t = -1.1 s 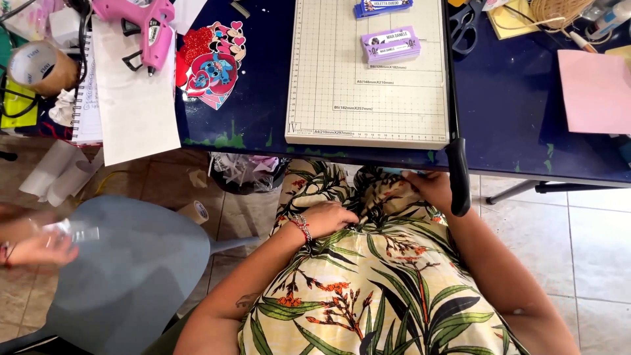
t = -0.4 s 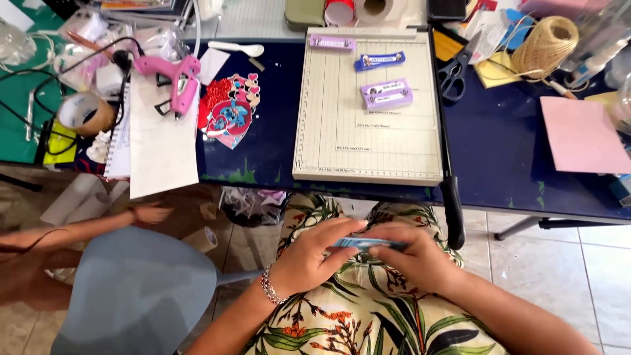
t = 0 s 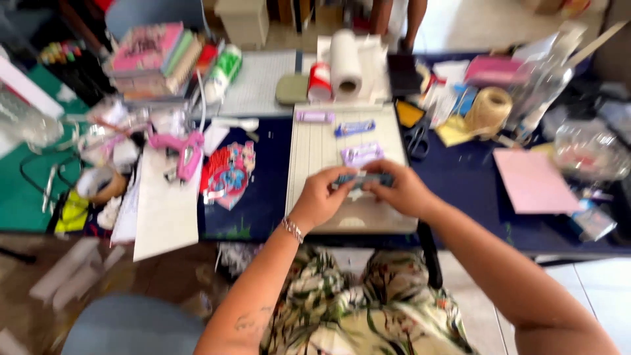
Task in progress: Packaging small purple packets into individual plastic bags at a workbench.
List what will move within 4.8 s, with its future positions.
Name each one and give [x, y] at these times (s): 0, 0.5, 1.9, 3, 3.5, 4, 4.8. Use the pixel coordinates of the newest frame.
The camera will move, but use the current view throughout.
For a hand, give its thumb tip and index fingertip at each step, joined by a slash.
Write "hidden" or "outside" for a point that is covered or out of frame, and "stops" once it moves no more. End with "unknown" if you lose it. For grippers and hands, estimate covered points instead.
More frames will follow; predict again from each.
stack of light blue labels: [361, 180] [361, 190] [359, 194] [361, 192] [317, 179] stops
left hand: [353, 185]/[356, 170] [351, 198]/[356, 181] [345, 200]/[350, 189] [342, 202]/[352, 190] [305, 192]/[313, 177] [306, 183]/[311, 173] [415, 225]/[407, 185]
right hand: [364, 189]/[362, 170] [373, 200]/[371, 180] [369, 204]/[362, 181] [381, 211]/[373, 169] [372, 194]/[367, 176] [386, 223]/[374, 203] [437, 195]/[441, 195]

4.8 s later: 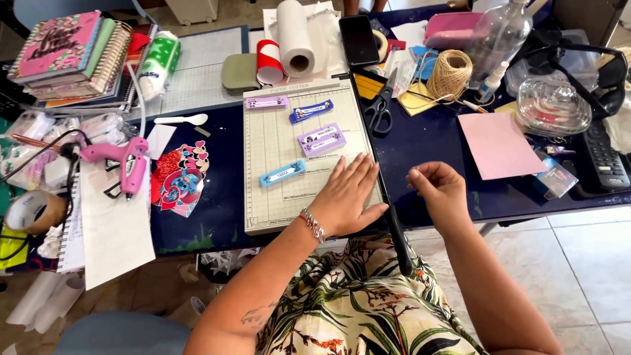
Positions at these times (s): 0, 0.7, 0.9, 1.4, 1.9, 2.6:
left hand: [389, 211]/[377, 167] [336, 224]/[339, 224] [234, 220]/[238, 223] [194, 261]/[199, 260] [217, 253]/[216, 245] [211, 262]/[217, 255]
right hand: [410, 172]/[414, 172] [422, 180]/[424, 179] [422, 181]/[425, 180] [420, 178]/[424, 180] [419, 178]/[422, 177] [422, 173]/[425, 174]

